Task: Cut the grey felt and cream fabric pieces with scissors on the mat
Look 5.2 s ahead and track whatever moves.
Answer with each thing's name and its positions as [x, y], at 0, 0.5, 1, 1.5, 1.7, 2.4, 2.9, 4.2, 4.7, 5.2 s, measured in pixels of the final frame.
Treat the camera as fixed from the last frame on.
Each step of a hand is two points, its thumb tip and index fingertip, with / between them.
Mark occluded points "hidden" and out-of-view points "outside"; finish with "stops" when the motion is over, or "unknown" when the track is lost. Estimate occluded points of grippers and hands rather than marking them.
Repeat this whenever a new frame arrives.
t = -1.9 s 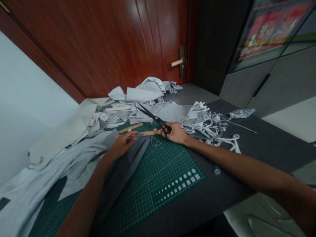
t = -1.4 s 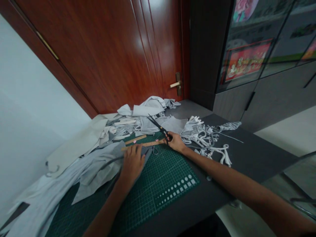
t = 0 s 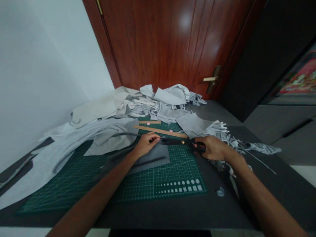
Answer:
black scissors: [185, 143] [186, 144] [185, 145] [182, 145] [180, 146] [179, 148] stops
left hand: [159, 139]/[161, 141] [160, 138]/[161, 140] [163, 140]/[162, 141] [165, 142]/[164, 144] [166, 143]/[164, 144] [164, 145]/[165, 144] [153, 150]/[163, 144] [155, 145]/[161, 141] stops
right hand: [197, 152]/[198, 150] [198, 155]/[200, 154] [198, 155]/[200, 154] [194, 156]/[197, 153] [192, 157]/[194, 154] [190, 158]/[192, 156] [193, 159]/[194, 158] stops

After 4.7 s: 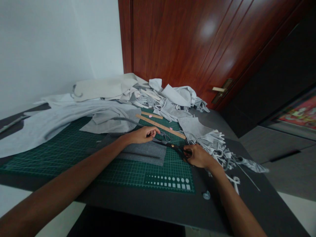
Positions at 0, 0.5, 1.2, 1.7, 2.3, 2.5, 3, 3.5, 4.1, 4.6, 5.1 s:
left hand: [153, 137]/[159, 135] [153, 137]/[159, 135] [152, 138]/[159, 135] [152, 138]/[159, 135] [153, 138]/[159, 135] [152, 138]/[160, 135] [153, 138]/[160, 135] [157, 143]/[158, 142] [156, 142]/[158, 140] [156, 141]/[159, 141] [157, 139]/[159, 140]
right hand: [188, 159]/[189, 158] [188, 159]/[189, 158] [189, 158]/[190, 158] [190, 158]/[190, 158] [190, 158]/[190, 158] [189, 158]/[190, 158] [188, 158]/[189, 158] [190, 163]/[189, 161] [188, 160]/[186, 158] [186, 160]/[184, 155] [184, 160]/[183, 154]

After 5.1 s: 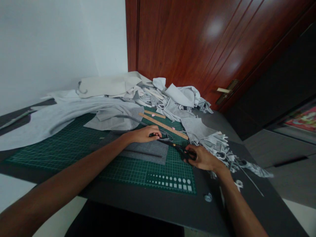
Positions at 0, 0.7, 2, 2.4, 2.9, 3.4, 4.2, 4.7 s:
left hand: [159, 138]/[161, 139] [159, 137]/[161, 139] [153, 136]/[160, 135] stops

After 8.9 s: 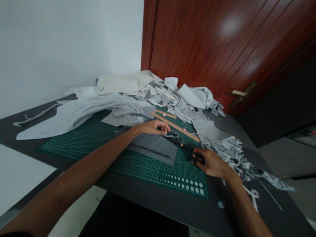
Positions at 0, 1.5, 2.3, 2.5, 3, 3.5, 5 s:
black scissors: [184, 146] [181, 147] [181, 147] [181, 147] [181, 147] [183, 149] [176, 145]
left hand: [166, 134]/[169, 133] [159, 138]/[162, 133] [159, 133]/[162, 132] stops
right hand: [194, 162]/[195, 161] [190, 162]/[192, 162] [193, 163]/[191, 162] [193, 163]/[191, 162] [194, 162]/[192, 163] [193, 164]/[194, 164] [186, 159]/[187, 158]

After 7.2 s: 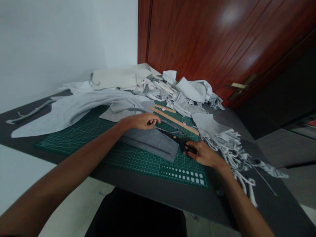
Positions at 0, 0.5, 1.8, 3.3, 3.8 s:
right hand: [187, 152]/[186, 153] [187, 152]/[186, 153] [183, 151]/[185, 150] [181, 148]/[182, 148] [181, 148]/[183, 148]

